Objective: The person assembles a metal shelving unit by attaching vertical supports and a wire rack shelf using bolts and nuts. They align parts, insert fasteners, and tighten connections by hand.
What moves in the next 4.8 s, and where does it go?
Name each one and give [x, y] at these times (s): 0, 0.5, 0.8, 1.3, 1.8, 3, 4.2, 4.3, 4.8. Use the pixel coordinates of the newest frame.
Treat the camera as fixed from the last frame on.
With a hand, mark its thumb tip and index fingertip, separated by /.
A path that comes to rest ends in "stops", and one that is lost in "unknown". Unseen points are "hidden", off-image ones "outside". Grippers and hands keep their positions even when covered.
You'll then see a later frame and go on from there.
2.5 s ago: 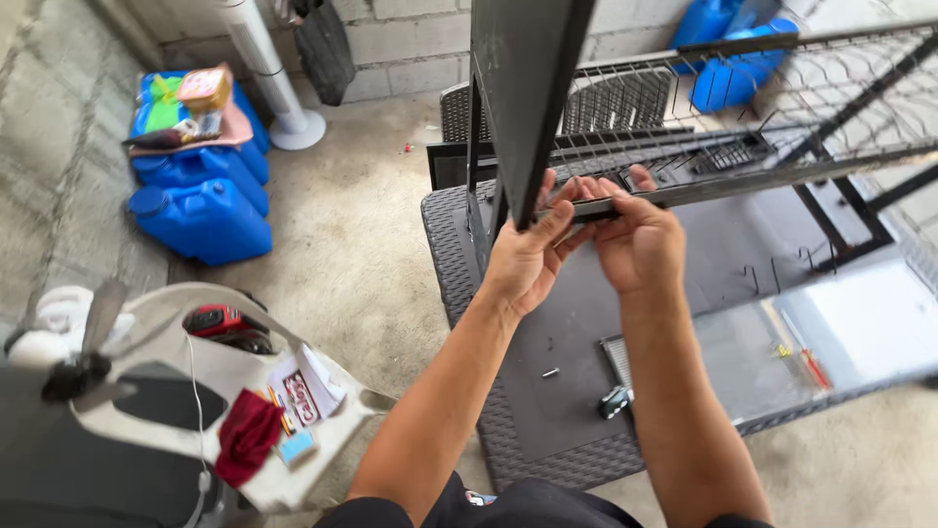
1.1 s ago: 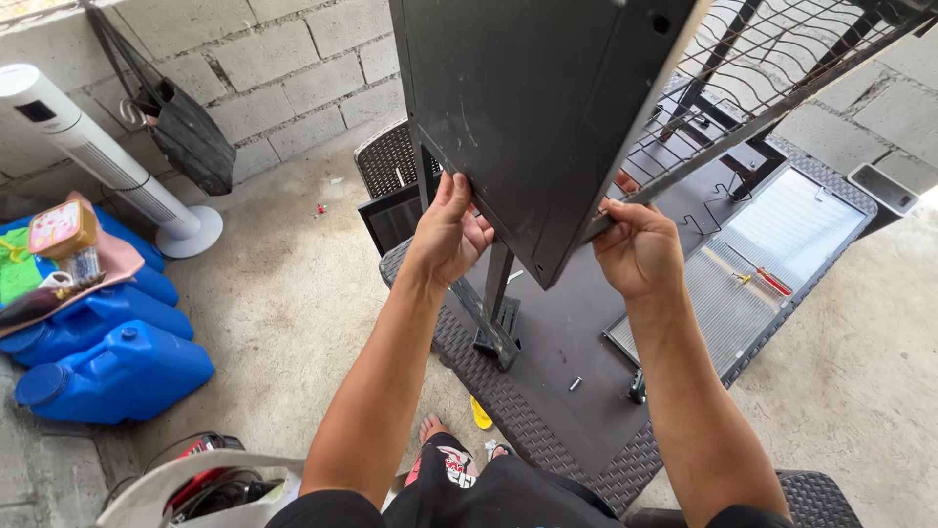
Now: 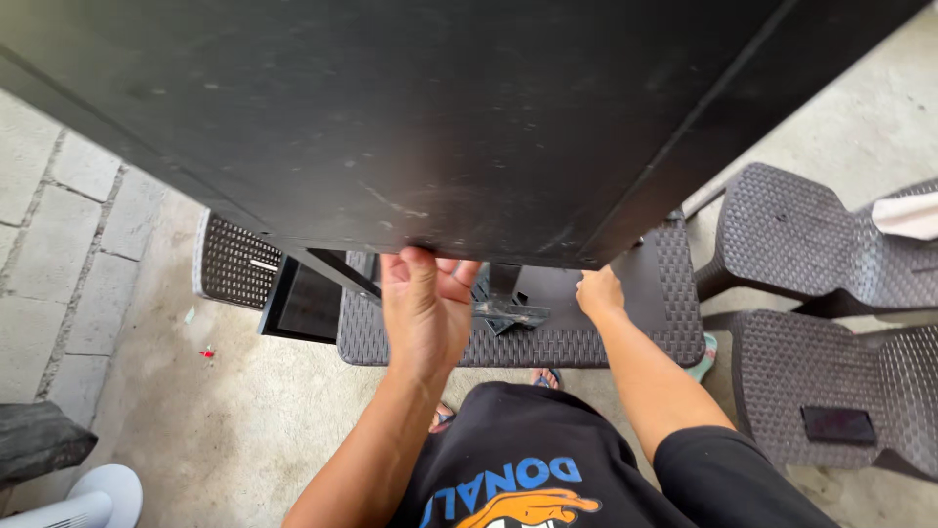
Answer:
silver bolt: hidden hidden [602, 293] [555, 280] [556, 272] hidden [562, 272] stops
left hand: [411, 250]/[415, 209] [408, 246]/[417, 208] [396, 252]/[427, 214] [399, 246]/[425, 237] [391, 251]/[434, 222] [394, 251]/[436, 231] stops
right hand: [579, 281]/[584, 269] [601, 248]/[601, 251] [606, 299]/[623, 304] [553, 281]/[565, 292] [555, 274]/[570, 275] [568, 266]/[579, 275] [552, 271]/[576, 273] [547, 276]/[567, 274] [550, 279]/[572, 275]

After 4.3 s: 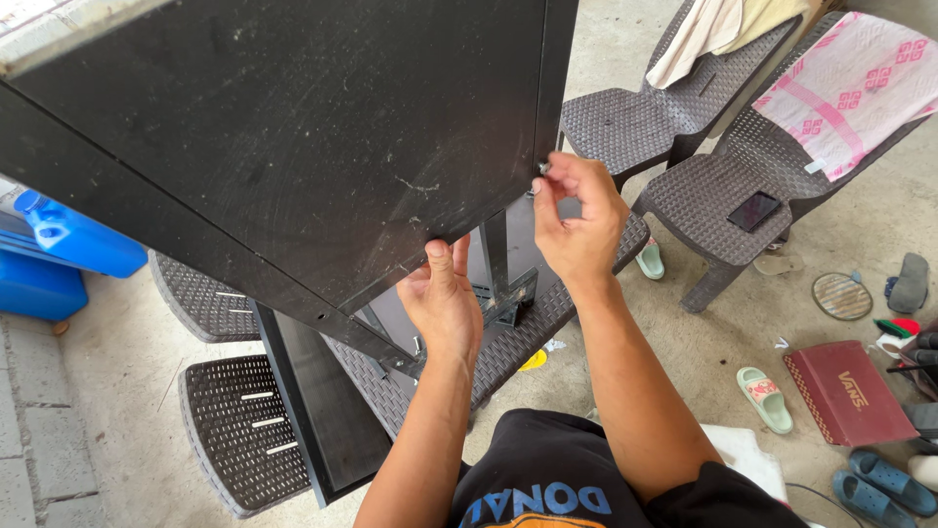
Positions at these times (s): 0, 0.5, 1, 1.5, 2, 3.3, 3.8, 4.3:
silver bolt: hidden hidden hidden [406, 388] [406, 388] [405, 381] [400, 380] [353, 387]
left hand: [434, 245]/[441, 224] [435, 246]/[443, 226] [436, 246]/[438, 225] [435, 253]/[427, 240] [435, 334]/[438, 328] [411, 391]/[405, 371] [403, 391]/[393, 375] [363, 402]/[348, 378]
right hand: [541, 175]/[552, 162] [544, 176]/[554, 163] [544, 177]/[549, 172] [537, 202]/[540, 199] [460, 358]/[463, 353] [408, 423]/[416, 421] [406, 425]/[413, 419] [364, 400]/[369, 387]

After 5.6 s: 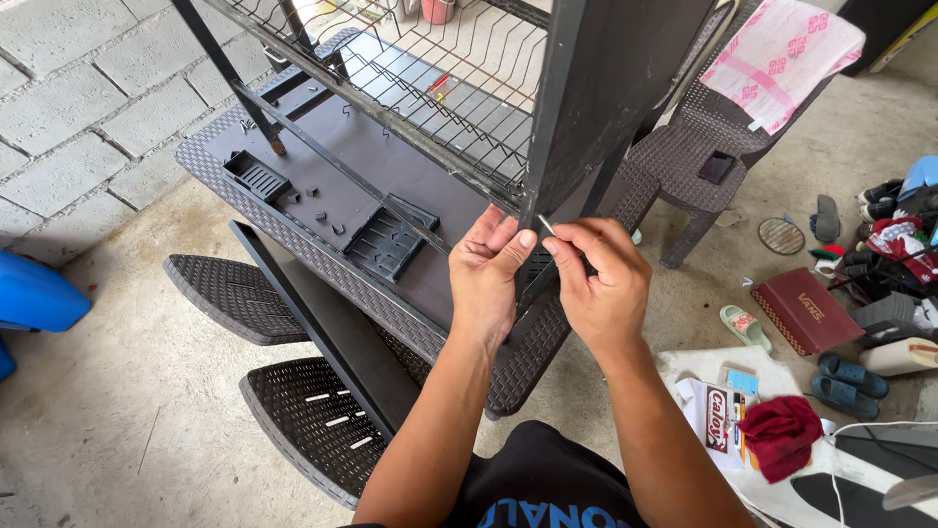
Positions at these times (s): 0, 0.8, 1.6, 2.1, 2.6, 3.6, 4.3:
black wire rack shelf: [418, 73] [421, 91] [413, 76] [408, 70] [402, 65] [396, 57] [404, 62]
left hand: [531, 233]/[517, 195] [530, 231]/[508, 186] [532, 232]/[524, 207] [530, 230]/[522, 199] [531, 233]/[519, 216] [530, 232]/[519, 215] [529, 232]/[519, 205]
right hand: [551, 236]/[559, 226] [543, 218]/[550, 208] [551, 215]/[551, 225] [543, 215]/[551, 215] [546, 214]/[550, 220] [548, 206]/[546, 227] [542, 216]/[552, 219]

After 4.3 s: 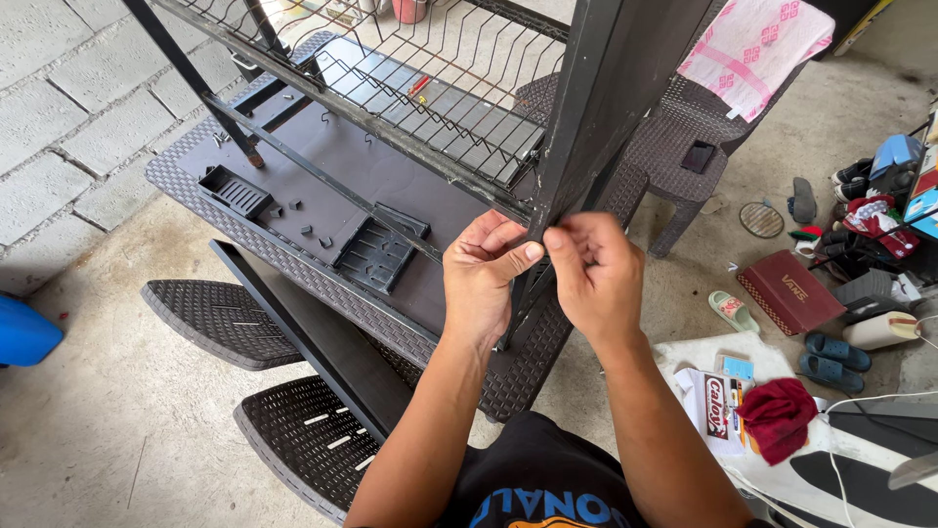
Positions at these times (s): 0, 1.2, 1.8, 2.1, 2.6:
left hand: [540, 248]/[527, 221] [538, 249]/[523, 215] [518, 227]/[518, 209] stops

